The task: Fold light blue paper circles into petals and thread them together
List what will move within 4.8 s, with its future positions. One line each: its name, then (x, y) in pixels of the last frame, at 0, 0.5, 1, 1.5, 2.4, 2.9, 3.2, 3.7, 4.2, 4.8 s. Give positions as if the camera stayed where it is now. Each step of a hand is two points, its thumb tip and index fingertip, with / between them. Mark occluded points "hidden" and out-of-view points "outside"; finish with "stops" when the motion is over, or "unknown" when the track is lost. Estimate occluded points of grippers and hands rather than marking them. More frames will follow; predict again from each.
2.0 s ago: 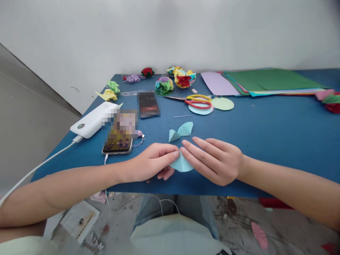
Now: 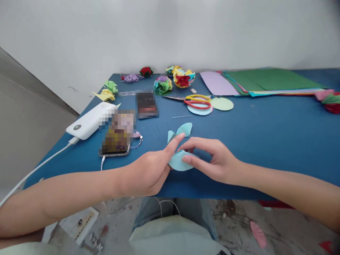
light blue folded paper circle: (180, 161) (181, 162) (183, 168) (182, 170) (184, 160) (184, 162) (183, 160) (182, 159) (177, 162) (171, 151)
left hand: (171, 166)/(182, 134) (171, 163)/(183, 146) (177, 162)/(174, 171) (177, 162)/(176, 169) (178, 161)/(181, 166) (177, 164)/(181, 166) (176, 163)/(179, 165) (176, 160)/(178, 166) (176, 159)/(164, 169) (171, 143)/(172, 151)
right hand: (186, 158)/(180, 153) (186, 155)/(179, 155) (183, 160)/(179, 155) (184, 161)/(182, 162) (187, 156)/(187, 157) (187, 160)/(184, 159) (186, 156)/(184, 157) (187, 155)/(185, 157) (177, 154)/(180, 162) (173, 146)/(189, 157)

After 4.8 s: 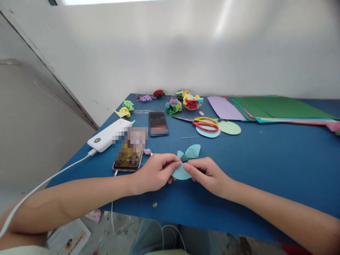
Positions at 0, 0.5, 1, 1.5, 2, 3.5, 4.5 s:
light blue folded paper circle: (182, 172) (182, 169) (185, 164) (186, 165) (187, 167) (188, 165) (185, 172)
left hand: (183, 164)/(183, 171) (182, 163)/(183, 168) (179, 160)/(178, 159) (180, 164)/(177, 164) (181, 167)/(179, 166) (180, 170)/(182, 166) (180, 169)/(178, 176)
right hand: (184, 167)/(200, 180) (188, 165)/(201, 180) (192, 160)/(205, 176) (192, 162)/(207, 176) (194, 163)/(210, 178) (194, 165)/(209, 179) (211, 175)/(192, 161)

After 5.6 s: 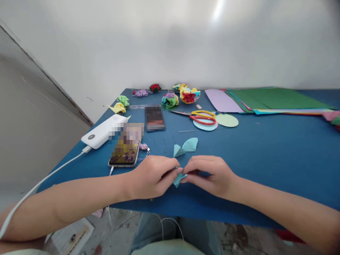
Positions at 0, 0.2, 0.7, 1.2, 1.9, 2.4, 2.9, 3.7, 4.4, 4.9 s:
light blue folded paper circle: (179, 178) (179, 182) (179, 179) (181, 173) (181, 178) (187, 178) (187, 176) (187, 179) (182, 175) (179, 175)
left hand: (179, 172)/(180, 175) (181, 175)/(180, 179) (179, 173)/(181, 176) (180, 174)/(179, 176) (178, 172)/(171, 180) (181, 179)/(174, 191) (179, 178)/(170, 189) (182, 178)/(170, 187) (185, 176)/(174, 188) (184, 173)/(171, 186)
right hand: (184, 178)/(185, 177) (183, 181)/(191, 181) (182, 175)/(184, 173) (186, 166)/(184, 169) (186, 170)/(185, 171) (187, 170)/(188, 172) (186, 167)/(187, 173) (188, 171)/(189, 177) (186, 171)/(198, 183) (187, 175)/(196, 186)

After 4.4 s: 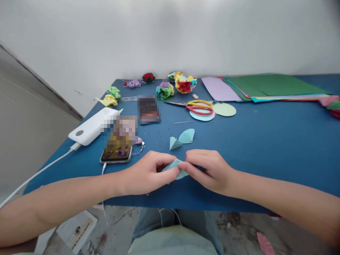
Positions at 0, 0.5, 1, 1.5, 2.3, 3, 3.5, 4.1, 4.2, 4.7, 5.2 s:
light blue folded paper circle: (178, 169) (175, 169) (173, 162) (178, 170) (176, 174) (179, 175) (181, 176) (181, 177) (181, 177) (181, 172) (180, 177)
left hand: (181, 170)/(170, 183) (180, 167)/(167, 181) (176, 158)/(165, 171) (174, 152)/(171, 152) (174, 160)/(171, 167) (174, 168)/(178, 171) (174, 167)/(179, 170) (175, 168)/(172, 178) (173, 169)/(169, 177) (175, 172)/(167, 180) (179, 181)/(162, 187)
right hand: (182, 165)/(194, 176) (183, 169)/(193, 180) (186, 177)/(179, 163) (194, 175)/(186, 170) (191, 182)/(186, 178) (187, 170)/(183, 168) (183, 166)/(183, 168) (182, 166)/(183, 167) (182, 167)/(183, 168) (184, 166)/(185, 169) (182, 177)/(185, 181)

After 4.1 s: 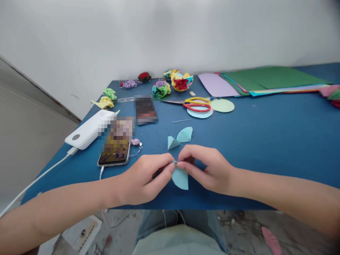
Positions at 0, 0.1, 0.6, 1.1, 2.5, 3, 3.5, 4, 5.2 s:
light blue folded paper circle: (180, 177) (180, 177) (180, 172) (178, 177) (180, 172) (174, 174) (176, 166) (174, 173) (178, 174)
left hand: (173, 168)/(171, 178) (171, 169)/(168, 177) (174, 172)/(165, 181) (177, 181)/(160, 188) (177, 170)/(172, 187) (174, 164)/(162, 183) (171, 161)/(176, 161) (173, 166)/(176, 172) (175, 164)/(168, 173)
right hand: (181, 166)/(182, 166) (180, 166)/(181, 167) (182, 165)/(184, 169) (181, 177)/(184, 180) (183, 171)/(199, 181) (191, 184)/(180, 181) (188, 180)/(180, 173) (182, 175)/(179, 172) (181, 167)/(187, 175)

